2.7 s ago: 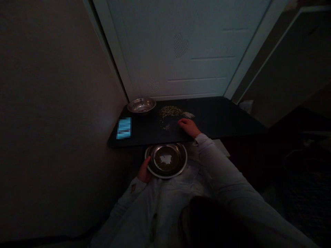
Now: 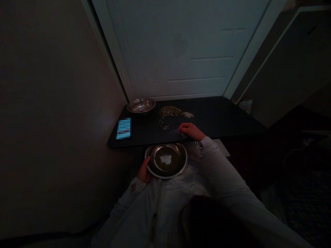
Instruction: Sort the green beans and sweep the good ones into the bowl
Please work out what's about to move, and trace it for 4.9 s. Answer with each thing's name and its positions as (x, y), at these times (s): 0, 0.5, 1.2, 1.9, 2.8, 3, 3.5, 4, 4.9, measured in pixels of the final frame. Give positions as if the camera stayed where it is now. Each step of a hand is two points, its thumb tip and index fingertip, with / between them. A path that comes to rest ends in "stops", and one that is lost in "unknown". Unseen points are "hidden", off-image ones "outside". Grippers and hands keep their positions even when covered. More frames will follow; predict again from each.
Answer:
clear plastic scraper: (175, 132) (174, 129) (173, 134) (173, 132) (172, 124) (172, 125) (172, 127) (172, 126) (171, 128)
right hand: (180, 130)/(179, 133) (179, 126)/(179, 129) (177, 133)/(177, 134) (178, 130)/(178, 132) (177, 123)/(176, 123) (177, 124)/(176, 124) (177, 125)/(176, 126) stops

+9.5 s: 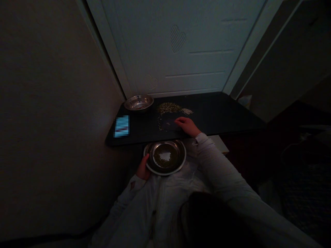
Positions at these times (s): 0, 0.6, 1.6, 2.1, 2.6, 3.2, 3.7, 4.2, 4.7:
clear plastic scraper: (170, 124) (165, 123) (161, 127) (155, 130) (155, 131) (158, 132) (177, 124) (177, 128) (174, 133)
right hand: (175, 122)/(174, 124) (169, 120)/(168, 121) (165, 126)/(164, 126) (159, 129)/(158, 128) (159, 131)/(157, 131) (162, 130)/(160, 131) (183, 123)/(182, 124) (182, 126)/(181, 129) (179, 131)/(178, 133)

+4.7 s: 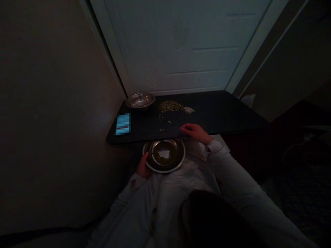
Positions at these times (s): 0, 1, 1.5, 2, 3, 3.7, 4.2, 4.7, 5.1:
clear plastic scraper: (176, 132) (171, 126) (171, 125) (167, 129) (172, 127) (171, 127) (170, 128) (168, 130) (171, 127)
right hand: (182, 130)/(181, 132) (177, 123)/(176, 126) (176, 123)/(176, 126) (171, 128)/(170, 131) (179, 124)/(178, 126) (177, 125)/(176, 127) (175, 126)/(175, 128) (174, 128)/(174, 130) (177, 125)/(176, 127)

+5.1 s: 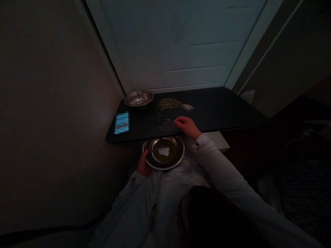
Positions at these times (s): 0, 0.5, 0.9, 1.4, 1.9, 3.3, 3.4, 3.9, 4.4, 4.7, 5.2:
clear plastic scraper: (169, 125) (170, 124) (167, 124) (166, 125) (167, 125) (171, 121) (174, 119) (176, 116) (177, 120) stops
right hand: (175, 123)/(174, 125) (175, 121)/(175, 124) (173, 122)/(173, 124) (171, 123)/(170, 125) (173, 123)/(172, 125) (177, 119)/(178, 121) (179, 116)/(180, 119) (182, 114)/(182, 116) (183, 118)/(183, 119) (184, 118)/(184, 120) (183, 121)/(183, 123)

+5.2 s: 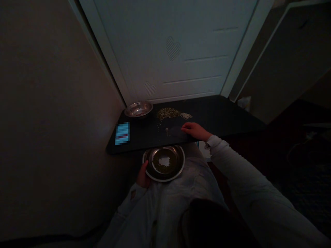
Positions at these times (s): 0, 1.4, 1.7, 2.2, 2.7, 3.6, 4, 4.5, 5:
clear plastic scraper: (176, 131) (170, 131) (178, 128) (176, 132) (177, 130) (172, 137) (171, 136) (169, 128) (165, 123)
right hand: (182, 129)/(182, 131) (176, 128)/(176, 130) (183, 126)/(183, 128) (182, 130)/(182, 132) (182, 129)/(182, 131) (178, 135)/(177, 137) (177, 133)/(176, 135) (173, 126)/(172, 127) (170, 121)/(169, 120)

